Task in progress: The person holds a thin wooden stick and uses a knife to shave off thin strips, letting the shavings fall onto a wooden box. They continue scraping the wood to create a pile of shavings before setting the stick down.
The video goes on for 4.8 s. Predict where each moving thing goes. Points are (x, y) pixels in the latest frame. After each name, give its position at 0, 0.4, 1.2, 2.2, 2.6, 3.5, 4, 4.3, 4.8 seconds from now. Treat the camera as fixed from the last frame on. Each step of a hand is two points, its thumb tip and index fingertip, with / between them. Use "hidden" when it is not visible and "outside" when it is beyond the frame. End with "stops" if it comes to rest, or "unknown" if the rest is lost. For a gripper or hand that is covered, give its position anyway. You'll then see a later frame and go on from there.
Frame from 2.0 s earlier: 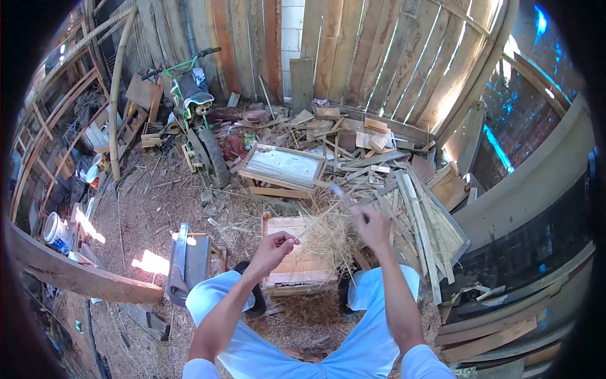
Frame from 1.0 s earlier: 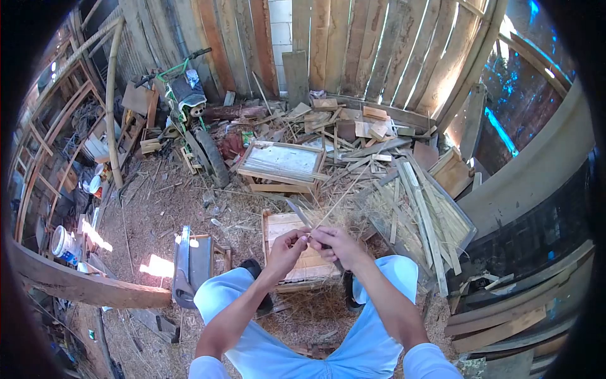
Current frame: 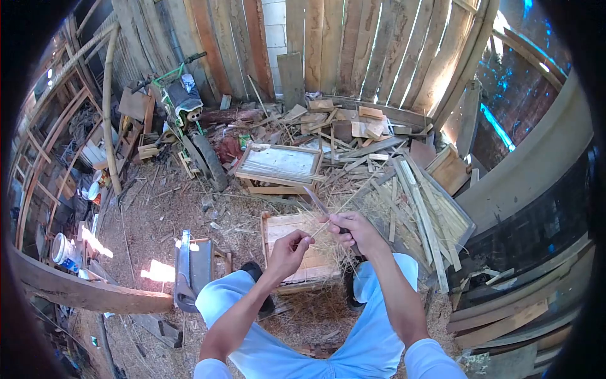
thin wooden stick: (338, 210) (337, 222) (343, 206) (342, 211) (340, 212) (337, 218) (324, 191) (346, 180) (345, 184)
knife with dark handle: (330, 217) (378, 198) (347, 223) (353, 219) (374, 199) (368, 201) (373, 207) (322, 220) (316, 226)
left hand: (309, 238)/(311, 242) (297, 248)/(299, 251) (306, 240)/(310, 246) (301, 242)/(303, 246) (292, 241)/(294, 245) (292, 243)/(291, 245) (285, 232)/(290, 236) (304, 227)/(309, 233) (307, 229)/(311, 238)
right hand: (333, 215)/(322, 220) (382, 192)/(373, 196) (342, 212)/(330, 215) (350, 208)/(340, 209) (373, 191)/(362, 190) (373, 195)/(363, 196) (375, 191)/(364, 186) (321, 222)/(312, 218) (321, 226)/(313, 225)

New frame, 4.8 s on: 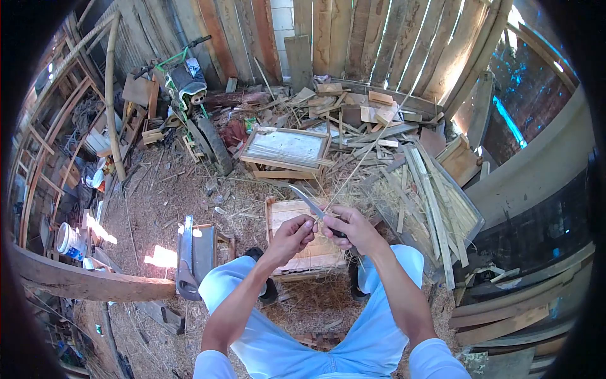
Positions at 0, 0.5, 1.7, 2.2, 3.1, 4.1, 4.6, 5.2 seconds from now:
thin wooden stick: (354, 171) (341, 190) (340, 207) (342, 177) (349, 178) (352, 193) (347, 201) (350, 197)
knife with dark handle: (322, 215) (332, 205) (351, 200) (325, 210) (322, 217) (369, 196) (377, 189) (342, 203)
left hand: (312, 218)/(317, 227) (316, 225)/(318, 229) (316, 231)/(317, 234) (313, 217)/(318, 224) (312, 223)/(314, 234) (302, 222)/(303, 223) (298, 222)/(297, 228) (308, 225)/(310, 231)
right hand: (327, 215)/(319, 214) (339, 202)/(333, 203) (353, 195)/(344, 192) (331, 214)/(324, 217) (328, 215)/(317, 213) (368, 190)/(357, 187) (376, 182)/(364, 186) (342, 202)/(332, 204)

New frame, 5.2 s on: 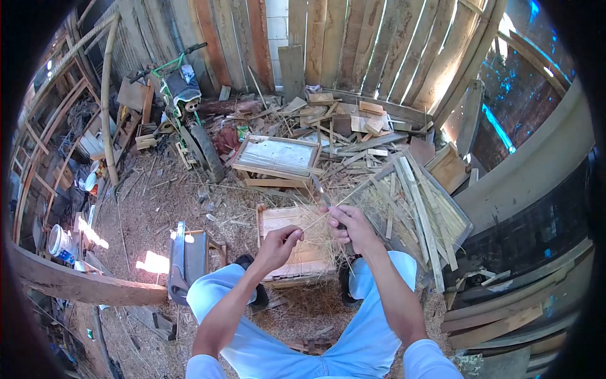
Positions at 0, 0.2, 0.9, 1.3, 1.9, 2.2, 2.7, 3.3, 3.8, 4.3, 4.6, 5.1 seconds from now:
thin wooden stick: (339, 203) (337, 196) (338, 208) (336, 211) (337, 212) (324, 210) (325, 219) (325, 218) (333, 217) (334, 215) (338, 205) (331, 212)
knife with dark handle: (331, 208) (312, 225) (314, 223) (349, 203) (355, 203) (320, 217) (329, 213) (333, 214) (361, 209) (356, 206) (336, 209) (331, 210)
left hand: (299, 230)/(300, 237) (298, 229)/(300, 237) (301, 234)/(302, 234) (298, 236)/(299, 238) (298, 241)/(299, 240) (301, 236)/(302, 235) (308, 239)/(307, 239) (299, 243)/(300, 244) (298, 245)/(299, 247) (294, 244)/(296, 247) (295, 233)/(296, 233) (310, 232)/(310, 232)
right hand: (332, 208)/(321, 210) (319, 219)/(309, 220) (323, 217)/(312, 218) (348, 198)/(337, 199) (355, 197)/(345, 197) (323, 216)/(313, 212) (331, 209)/(322, 212) (337, 207)/(327, 212) (357, 198)/(346, 200) (357, 196)/(346, 201) (338, 207)/(328, 209) (335, 209)/(326, 212)

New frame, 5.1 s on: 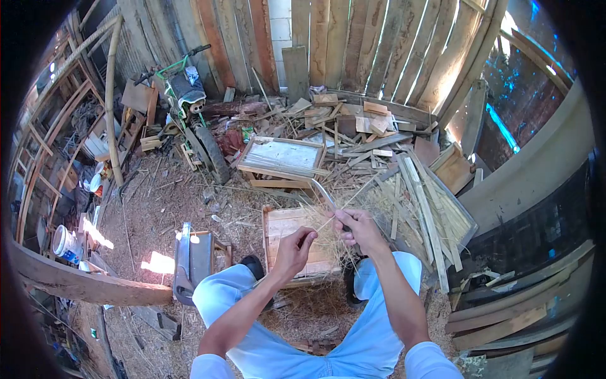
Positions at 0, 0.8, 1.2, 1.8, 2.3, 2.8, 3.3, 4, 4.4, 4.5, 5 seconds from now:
thin wooden stick: (336, 213) (327, 208) (337, 208) (335, 227) (334, 214) (337, 214) (337, 221) (344, 227) (345, 227) (343, 223) (335, 210)
knife with dark handle: (336, 211) (373, 206) (327, 221) (366, 195) (340, 211) (338, 209) (383, 193) (364, 201) (379, 195) (376, 197) (340, 217)
left hand: (315, 233)/(315, 232) (305, 236)/(306, 240) (316, 235)/(319, 243) (317, 244)/(318, 250) (316, 238)/(318, 245) (321, 239)/(324, 247) (317, 248)/(319, 255) (323, 250)/(324, 259) (322, 251)/(324, 259) (321, 248)/(324, 257) (317, 240)/(320, 244)
right hand: (340, 209)/(331, 213) (374, 194)/(364, 191) (330, 218)/(322, 221) (364, 193)/(358, 197) (345, 207)/(340, 212) (341, 207)/(332, 212) (385, 182)/(374, 181) (365, 198)/(356, 205) (380, 187)/(369, 192) (379, 187)/(369, 194) (340, 217)/(337, 222)

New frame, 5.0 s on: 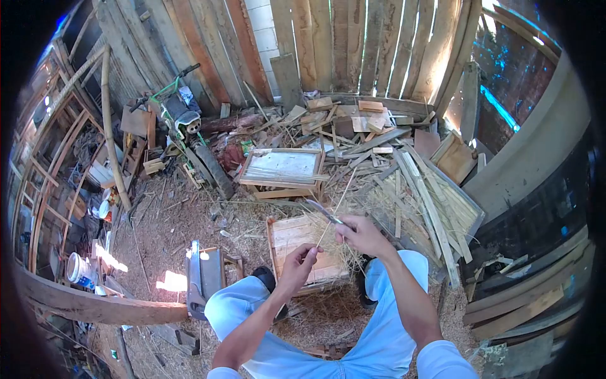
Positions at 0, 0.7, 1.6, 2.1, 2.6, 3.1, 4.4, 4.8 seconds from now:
thin wooden stick: (332, 216) (333, 220) (324, 222) (330, 218) (313, 219) (317, 232) (309, 236) (304, 239)
knife with dark handle: (337, 223) (334, 226) (341, 219) (347, 205) (381, 200) (337, 219) (348, 211) (357, 206)
left hand: (317, 248)/(321, 251) (318, 250)/(320, 249) (307, 251)/(306, 250) (309, 239)/(309, 241) (295, 244)/(295, 244) (306, 244)/(306, 240) (298, 243)/(299, 240) (297, 246)/(301, 243)
right hand: (337, 222)/(335, 228) (338, 220)/(330, 222) (345, 217)/(338, 211) (349, 202)/(340, 201) (381, 187)/(374, 182) (337, 215)/(327, 218) (347, 204)/(336, 202) (358, 200)/(348, 200)

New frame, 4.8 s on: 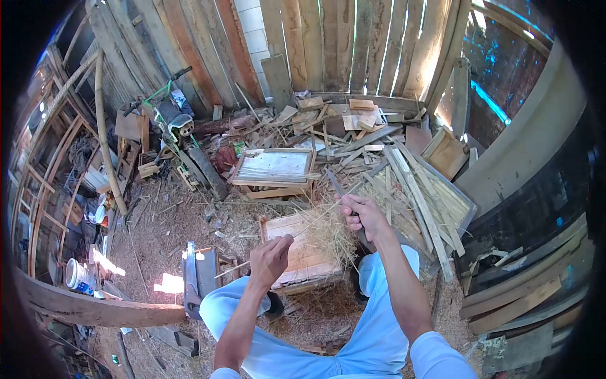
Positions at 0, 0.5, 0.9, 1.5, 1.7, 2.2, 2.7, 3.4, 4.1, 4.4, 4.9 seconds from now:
thin wooden stick: (294, 235) (281, 230) (291, 234) (282, 231) (292, 232) (279, 233) (299, 230) (287, 235) (292, 235) (291, 237) (268, 221)
knife with dark handle: (346, 202) (353, 198) (344, 198) (353, 199) (316, 220) (386, 183) (310, 225) (343, 208) (317, 223) (321, 220) (360, 202)
left hand: (288, 243)/(291, 239) (273, 237)/(273, 235) (285, 239)/(284, 236) (274, 237)/(275, 236) (285, 237)/(285, 238) (274, 237)/(274, 236) (297, 235)/(296, 232) (285, 239)/(287, 236) (290, 240)/(294, 236) (288, 242)/(291, 239) (266, 227)/(263, 226)
right hand: (346, 196)/(337, 196) (353, 192)/(345, 188) (339, 198)/(331, 195) (353, 195)/(345, 191) (318, 218)/(309, 214) (377, 179)/(371, 172) (308, 220)/(301, 224) (343, 202)/(335, 202) (318, 219)/(307, 219) (324, 218)/(316, 217) (358, 192)/(351, 186)

